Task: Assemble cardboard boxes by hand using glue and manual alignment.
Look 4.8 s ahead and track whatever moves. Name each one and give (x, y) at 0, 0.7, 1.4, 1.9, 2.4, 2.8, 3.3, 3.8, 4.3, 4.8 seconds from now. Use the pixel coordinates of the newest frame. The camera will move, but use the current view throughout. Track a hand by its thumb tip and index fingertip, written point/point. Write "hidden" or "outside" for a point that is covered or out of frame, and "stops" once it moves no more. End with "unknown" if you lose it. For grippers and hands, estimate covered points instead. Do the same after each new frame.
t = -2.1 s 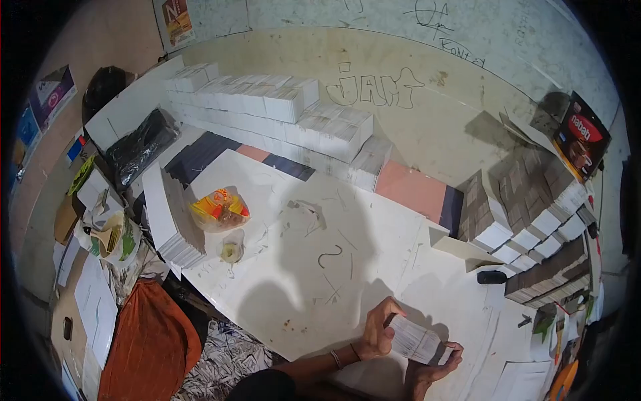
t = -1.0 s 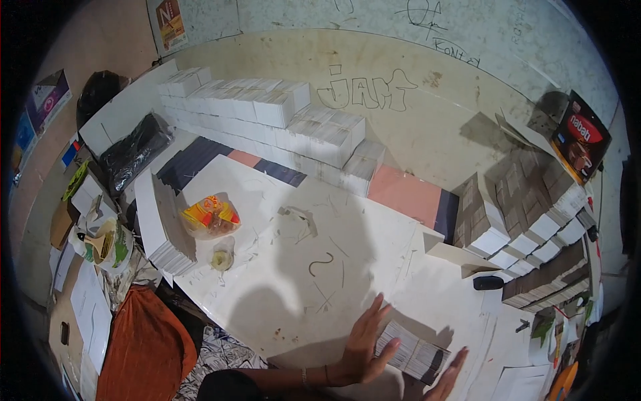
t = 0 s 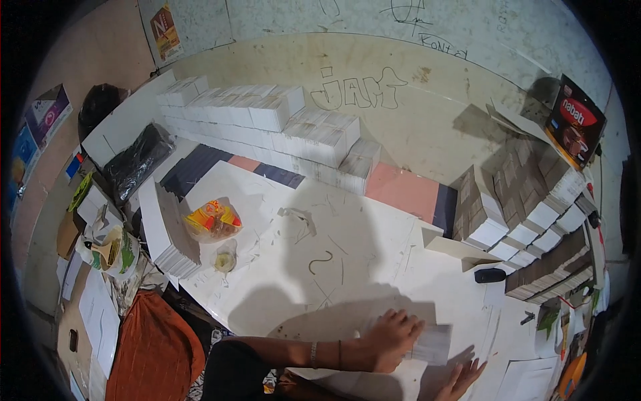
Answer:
short white bundle of folded cards: (421, 343) (316, 99) (302, 103) stops
stack of long cardboard strips: (482, 206) (482, 206) (482, 206) (482, 206) (482, 206) (482, 206) (482, 209) (479, 207) (474, 205) (438, 202)
left hand: (399, 353)/(421, 320) (317, 111)/(305, 102) (306, 114)/(292, 106) (314, 106)/(265, 123) (308, 108)/(263, 122) (440, 183)/(426, 167) (488, 213)/(469, 220) (476, 209)/(467, 215) (468, 204)/(466, 213) (400, 191)/(410, 200)
right hand: (461, 365)/(488, 359) (430, 368)/(463, 362) (434, 367)/(463, 361) (429, 372)/(460, 366) (430, 369)/(459, 360) (427, 370)/(459, 362) (424, 373)/(454, 364) (423, 372)/(451, 364) (423, 372)/(449, 364) (448, 372)/(456, 363)

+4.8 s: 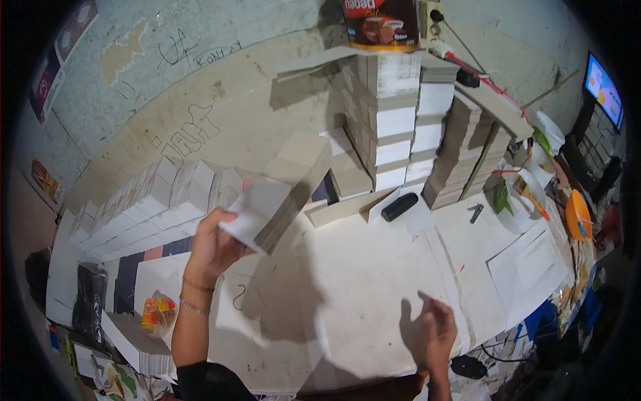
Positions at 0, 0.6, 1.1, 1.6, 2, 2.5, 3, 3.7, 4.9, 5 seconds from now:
stack of long cardboard strips: (278, 191) (384, 309) (402, 307) (392, 317) (393, 316) (402, 307) (400, 306) (392, 308) (358, 319) (360, 318)
tan rubber band: hidden (354, 315) (374, 311) (372, 319) (375, 318) (374, 318) (371, 320) (373, 321) (399, 198) (399, 198)
left hand: (231, 212)/(258, 207) (339, 343)/(353, 300) (384, 351)/(350, 281) (316, 332)/(354, 301) (321, 324)/(357, 303) (371, 342)/(354, 295) (361, 336)/(352, 296) (358, 340)/(346, 298) (324, 349)/(314, 307) (324, 349)/(315, 307)
right hand: (423, 316)/(429, 301) (446, 305)/(450, 277) (436, 331)/(457, 274) (404, 339)/(416, 304) (407, 336)/(420, 305) (385, 354)/(412, 337) (372, 339)/(376, 334) (379, 340)/(385, 335) (412, 276)/(409, 225) (399, 307)/(389, 248)

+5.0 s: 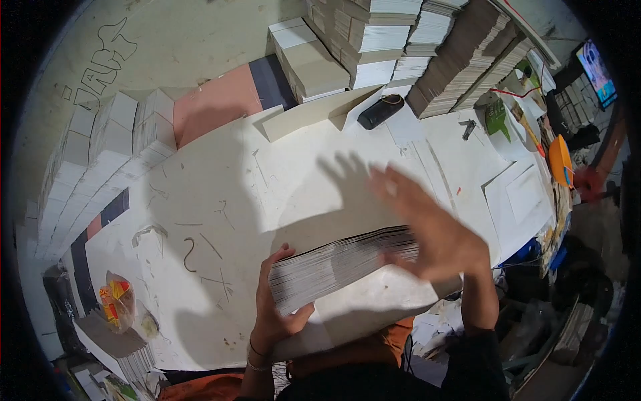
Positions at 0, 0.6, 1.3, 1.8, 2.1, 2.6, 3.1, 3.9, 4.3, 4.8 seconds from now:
stack of long cardboard strips: (347, 260) (350, 265) (355, 262) (355, 266) (358, 269) (358, 270) (364, 268) (361, 277) (365, 278) (368, 277)
left hand: (305, 299)/(286, 251) (319, 306)/(288, 239) unknown
right hand: (395, 241)/(380, 165) (343, 288)/(372, 225) (346, 283)/(376, 224) (342, 295)/(371, 225) (344, 296)/(370, 229) (345, 301)/(366, 229) (345, 300)/(375, 230) (339, 312)/(369, 245) (346, 305)/(384, 238) (340, 304)/(389, 235)

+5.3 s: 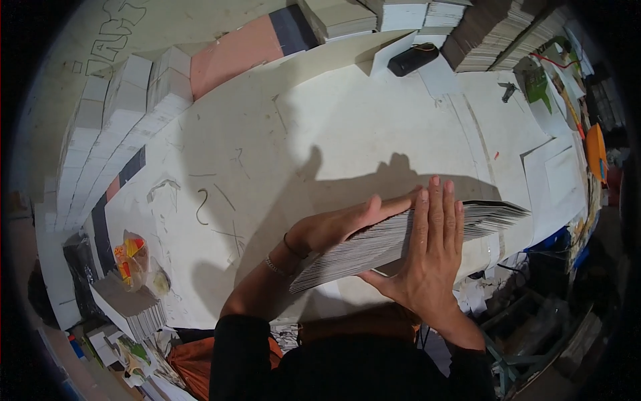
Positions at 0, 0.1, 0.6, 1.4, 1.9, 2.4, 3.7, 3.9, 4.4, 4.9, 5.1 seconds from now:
stack of long cardboard strips: (394, 239) (394, 238) (393, 236) (395, 233) (398, 239) (399, 239) (402, 233) (405, 235) (405, 235) (423, 231) (426, 234)
left hand: (371, 189)/(414, 196) (369, 188)/(412, 195) (241, 297)/(312, 236) (292, 243)/(369, 211) (357, 208)/(405, 199) (393, 203)/(422, 200) (245, 266)/(350, 227) (268, 236)/(366, 218) (328, 209)/(392, 204) (401, 257)/(418, 201) (407, 248)/(421, 204)

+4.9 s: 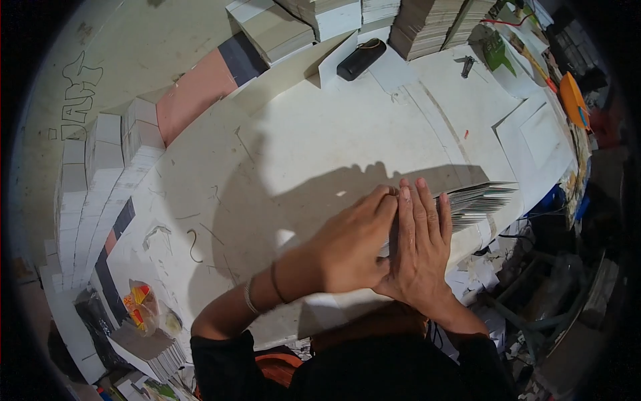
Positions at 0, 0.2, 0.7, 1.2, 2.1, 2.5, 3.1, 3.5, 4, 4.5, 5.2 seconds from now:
stack of long cardboard strips: (406, 229) (409, 231) (412, 216) (464, 214) (507, 171) (509, 170) (525, 160) (515, 161) (509, 158) (496, 170) (513, 172)
black oblong rubbing tool: (361, 59) (361, 59) (361, 59) (361, 59) (361, 59) (361, 59) (361, 59) (361, 59) (361, 59) (361, 59) (334, 77)
left hand: (388, 258)/(396, 199) (394, 248)/(399, 202) (391, 240)/(393, 201) (450, 222)/(447, 171) (511, 167)/(493, 141) (510, 166)/(492, 139) (508, 166)/(513, 151) (506, 150)/(499, 142) (532, 122)/(525, 114) (530, 127)/(529, 125) (532, 132)/(533, 131)
right hand: (366, 256)/(408, 189) (384, 255)/(411, 193) (408, 238)/(427, 193) (456, 175)/(471, 165) (505, 146)/(503, 142) (511, 144)/(505, 140) (539, 137)/(537, 128) (522, 184)/(523, 168) (523, 186)/(520, 166) (544, 170)/(537, 159) (327, 89)/(317, 79)

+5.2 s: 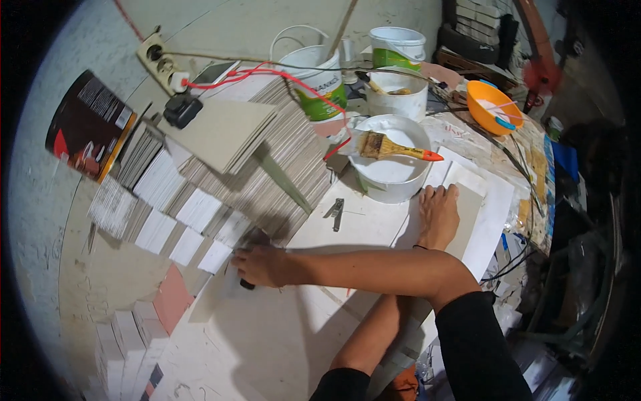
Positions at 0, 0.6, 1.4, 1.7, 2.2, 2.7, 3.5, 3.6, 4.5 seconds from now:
stack of long cardboard strips: (448, 256) (425, 286) (434, 266) (434, 268) (429, 266) (431, 269) (428, 270) (433, 269) (426, 268)
black oblong rubbing tool: (252, 269) (413, 196) (477, 221) (481, 229) (493, 200) (480, 231) (480, 215) (484, 207) (481, 209)
left hand: (453, 199)/(454, 196) (440, 202)/(443, 198) (437, 210)/(448, 196) (436, 213)/(446, 199) (434, 213)/(444, 198) (431, 220)/(442, 204) (428, 224)/(439, 207) (432, 223)/(441, 207) (427, 228)/(436, 210)
right hand: (254, 278)/(244, 272) (393, 237)/(376, 180) (481, 224)/(466, 227) (483, 237)/(464, 241) (484, 216)/(469, 221) (478, 243)/(461, 241) (482, 227)/(463, 231) (477, 228)/(464, 225) (476, 229)/(464, 227)

